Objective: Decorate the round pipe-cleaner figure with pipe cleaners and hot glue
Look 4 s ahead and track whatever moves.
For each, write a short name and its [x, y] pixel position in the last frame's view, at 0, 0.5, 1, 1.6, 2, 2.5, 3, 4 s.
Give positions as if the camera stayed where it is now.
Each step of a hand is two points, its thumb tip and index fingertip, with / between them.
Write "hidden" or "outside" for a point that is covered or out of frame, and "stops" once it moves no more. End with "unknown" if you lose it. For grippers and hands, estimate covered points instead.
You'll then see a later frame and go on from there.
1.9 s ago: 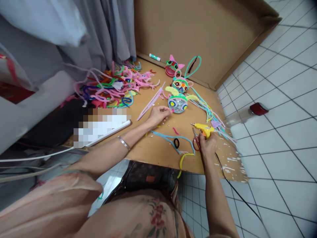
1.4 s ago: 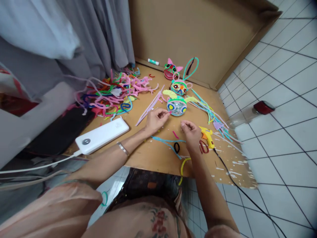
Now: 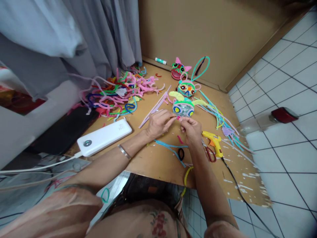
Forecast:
small hot-pink pipe cleaner piece: [178, 118] [178, 118] [177, 119] [172, 110] [175, 110] stops
left hand: [176, 119]/[175, 118] [177, 121]/[179, 118] [178, 121]/[179, 118] [174, 111]/[172, 109] [176, 111]/[176, 108] [176, 109]/[177, 109] [176, 109]/[177, 108] [176, 111]/[177, 111]
right hand: [179, 118]/[179, 121] [180, 120]/[179, 121] [179, 119]/[178, 122] [196, 116]/[196, 115] [190, 115]/[195, 112] [189, 114]/[194, 111] stops

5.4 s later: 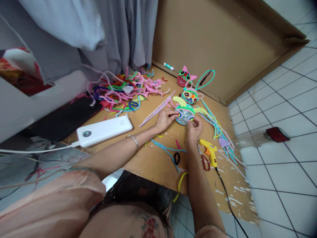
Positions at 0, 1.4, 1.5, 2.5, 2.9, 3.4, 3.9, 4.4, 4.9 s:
small hot-pink pipe cleaner piece: [178, 144] [178, 144] [178, 144] [178, 144] [175, 143] [182, 125] [181, 126] [184, 129] [181, 129]
right hand: [189, 120]/[194, 118] [190, 121]/[196, 119] [190, 121]/[197, 119] [194, 125]/[196, 125] [179, 143]/[177, 145] [183, 127]/[180, 128] [183, 131]/[179, 130] [187, 133]/[183, 132] [185, 131]/[182, 133]

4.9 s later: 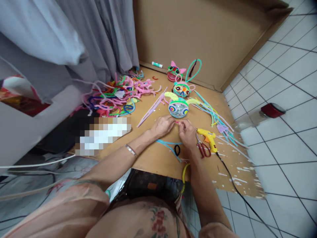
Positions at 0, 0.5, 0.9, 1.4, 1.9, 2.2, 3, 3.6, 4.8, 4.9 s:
left hand: [173, 122]/[174, 124] [175, 120]/[175, 123] [175, 122]/[174, 125] [178, 127]/[176, 129] [175, 121]/[173, 123] [177, 121]/[175, 124] [175, 125]/[175, 126] [176, 120]/[175, 124] [174, 129]/[174, 131] [174, 128]/[174, 130]

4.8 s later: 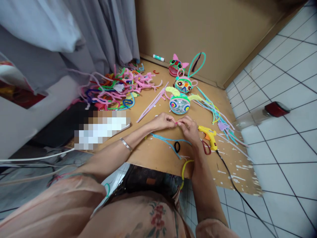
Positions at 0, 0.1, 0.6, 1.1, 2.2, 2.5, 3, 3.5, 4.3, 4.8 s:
left hand: [175, 126]/[175, 127] [175, 125]/[175, 126] [176, 119]/[175, 120] [178, 117]/[176, 121] [179, 118]/[177, 121] [179, 118]/[175, 122] [177, 117]/[175, 121] [178, 116]/[174, 120] [177, 125]/[176, 126] [175, 119]/[175, 121]
right hand: [178, 122]/[176, 125] [178, 122]/[177, 124] [179, 119]/[178, 122] [184, 118]/[183, 120] [186, 117]/[183, 116] [182, 117]/[180, 119] [182, 118]/[180, 121] stops

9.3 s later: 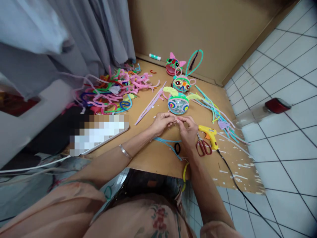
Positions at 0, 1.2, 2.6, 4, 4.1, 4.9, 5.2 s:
right hand: [178, 120]/[176, 120] [182, 118]/[179, 118] [180, 119]/[178, 121] [180, 118]/[180, 122] stops

